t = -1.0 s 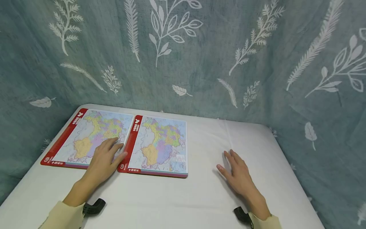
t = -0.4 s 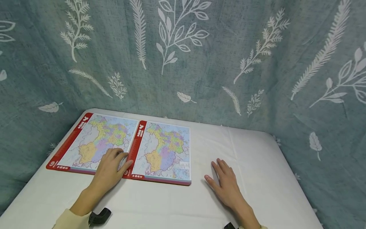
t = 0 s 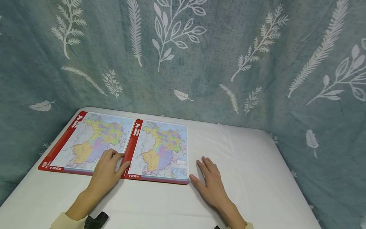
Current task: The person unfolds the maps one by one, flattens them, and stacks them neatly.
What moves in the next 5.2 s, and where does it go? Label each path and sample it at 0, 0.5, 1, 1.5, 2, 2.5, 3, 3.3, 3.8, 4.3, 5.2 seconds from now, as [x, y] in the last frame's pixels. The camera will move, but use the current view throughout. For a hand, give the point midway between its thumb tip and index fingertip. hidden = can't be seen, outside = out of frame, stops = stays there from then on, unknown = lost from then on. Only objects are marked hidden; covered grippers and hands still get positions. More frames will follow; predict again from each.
folding map with red border: [158, 151] [158, 151] [158, 150] [158, 149] [162, 147] [166, 146] [169, 146] [173, 145] [181, 145] [187, 146] [194, 148]
right hand: [198, 166] [188, 168] [189, 167] [191, 166] [196, 165] [204, 165] [211, 167] [216, 167] [228, 169] [240, 171] [263, 174]

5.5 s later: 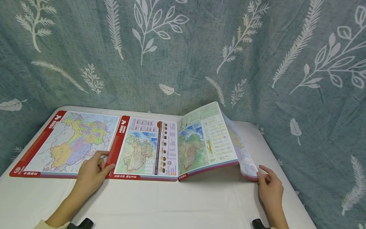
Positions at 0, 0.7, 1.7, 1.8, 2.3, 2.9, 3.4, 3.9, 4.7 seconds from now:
folding map with red border: [188, 144] [195, 147] [195, 150] [196, 150] [194, 152] stops
left hand: [120, 157] [120, 157] [117, 159] [117, 159] [114, 157] [107, 155] [93, 151] [74, 146] [51, 147]
right hand: [261, 167] [281, 170] [281, 172] [279, 171] [254, 162] [228, 158] [216, 156] [196, 156] [164, 157]

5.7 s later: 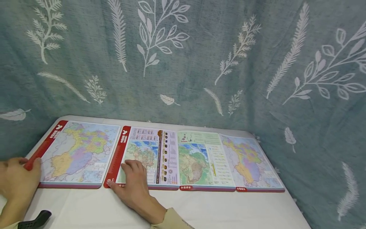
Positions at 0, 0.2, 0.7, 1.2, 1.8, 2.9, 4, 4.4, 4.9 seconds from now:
folding map with red border: [73, 153] [72, 153] [73, 152] [72, 153] [79, 156] [92, 157] [104, 159] [111, 159] [117, 160]
left hand: [37, 160] [36, 160] [38, 161] [38, 162] [45, 162] [63, 162] [78, 163] [85, 164] [93, 165]
right hand: [122, 171] [116, 172] [109, 174] [112, 173] [118, 174] [131, 176] [144, 177] [151, 178] [157, 179]

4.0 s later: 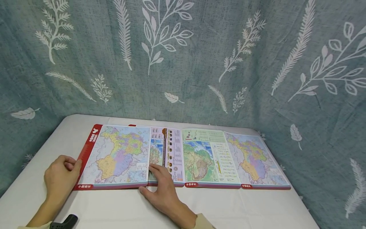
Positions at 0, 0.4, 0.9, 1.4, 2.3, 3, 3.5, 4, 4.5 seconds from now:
folding map with red border: [111, 156] [118, 156] [124, 157] [131, 157] [140, 156] [147, 154] [150, 154] stops
left hand: [85, 160] [92, 161] [100, 162] [107, 163] [118, 166] [125, 168] stops
right hand: [150, 174] [156, 175] [162, 176] [168, 176] [176, 175] [181, 175] [183, 174] stops

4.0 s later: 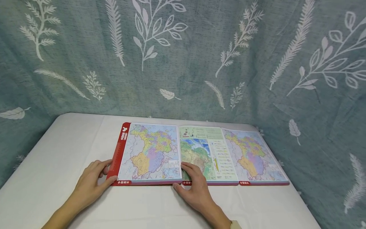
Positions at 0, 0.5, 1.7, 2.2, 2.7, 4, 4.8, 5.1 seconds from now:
folding map with red border: [146, 152] [147, 153] [149, 150] [152, 149] [156, 147] [166, 143] [175, 142] [178, 142]
right hand: [181, 172] [182, 171] [186, 165] [190, 165] [195, 163] [213, 160] [226, 160] [230, 160]

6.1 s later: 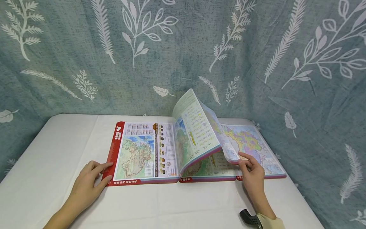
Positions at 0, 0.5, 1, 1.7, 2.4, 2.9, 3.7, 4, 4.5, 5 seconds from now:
folding map with red border: [180, 141] [182, 142] [184, 143] [187, 145] [189, 147] [191, 149] [193, 151] stops
right hand: [241, 155] [249, 155] [254, 156] [265, 158] [271, 159] [277, 161] [285, 165] [284, 167] stops

